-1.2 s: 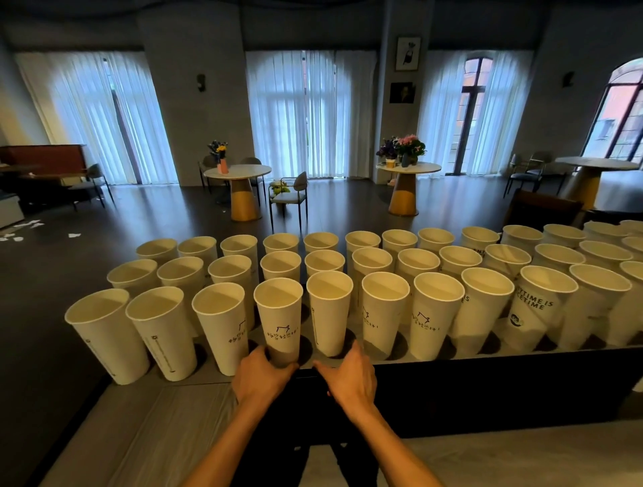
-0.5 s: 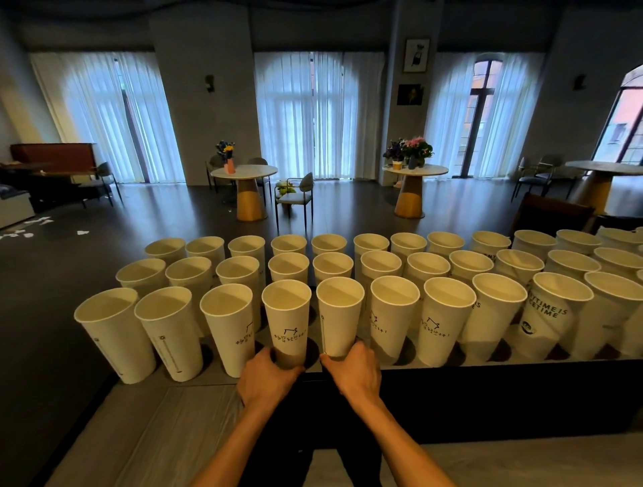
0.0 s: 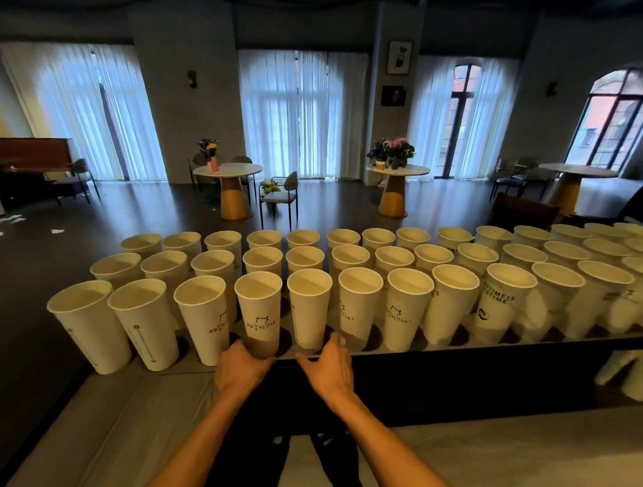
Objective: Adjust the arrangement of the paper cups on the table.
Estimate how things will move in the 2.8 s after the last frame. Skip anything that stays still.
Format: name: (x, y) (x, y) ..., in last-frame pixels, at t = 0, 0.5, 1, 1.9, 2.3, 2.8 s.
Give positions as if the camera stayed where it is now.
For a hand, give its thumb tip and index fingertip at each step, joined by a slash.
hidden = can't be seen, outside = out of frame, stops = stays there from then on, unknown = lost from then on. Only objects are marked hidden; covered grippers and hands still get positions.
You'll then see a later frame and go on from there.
left hand: (278, 357)/(251, 345) (353, 383)/(349, 386) (419, 385)/(410, 373) (417, 347)/(377, 330) (418, 346)/(385, 334) (417, 349)/(384, 338)
right hand: (298, 352)/(331, 333) (382, 386)/(388, 376) (448, 374)/(452, 364) (439, 345)/(460, 328) (439, 342)/(452, 330) (443, 347)/(459, 332)

